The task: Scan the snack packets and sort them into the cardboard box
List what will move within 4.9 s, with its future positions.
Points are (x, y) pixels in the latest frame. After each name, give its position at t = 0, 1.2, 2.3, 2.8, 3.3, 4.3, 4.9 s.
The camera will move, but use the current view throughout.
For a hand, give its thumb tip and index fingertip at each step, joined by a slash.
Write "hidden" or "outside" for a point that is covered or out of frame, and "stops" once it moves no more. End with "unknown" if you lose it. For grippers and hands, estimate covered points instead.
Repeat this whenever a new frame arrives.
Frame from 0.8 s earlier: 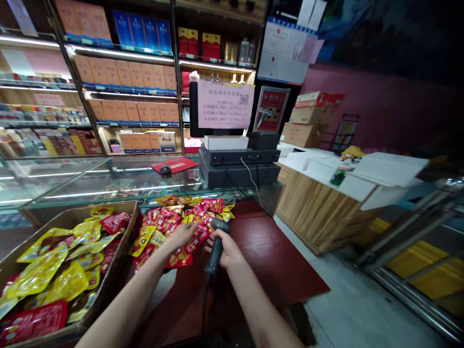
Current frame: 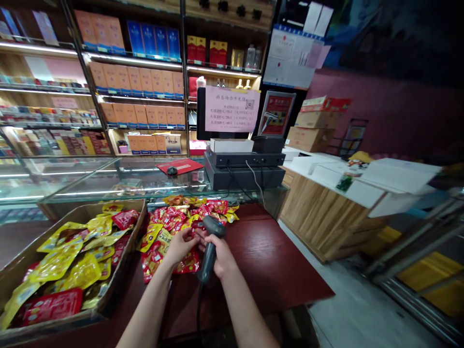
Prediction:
dark handheld barcode scanner: (210, 246) (209, 235) (180, 218) (169, 211) (219, 258) (219, 257) (218, 253)
red snack packet: (196, 234) (196, 209) (96, 212) (111, 215) (125, 219) stops
red snack packet: (186, 264) (186, 264) (186, 264) (186, 264) (185, 262) (197, 249) (203, 208)
left hand: (202, 239)/(199, 234) (196, 214)/(197, 211) (61, 189)/(86, 205) (117, 194)/(131, 210) (179, 264)/(182, 254) (198, 247)/(197, 246) (204, 212)/(199, 211)
right hand: (206, 239)/(205, 233) (196, 228)/(197, 230) unknown

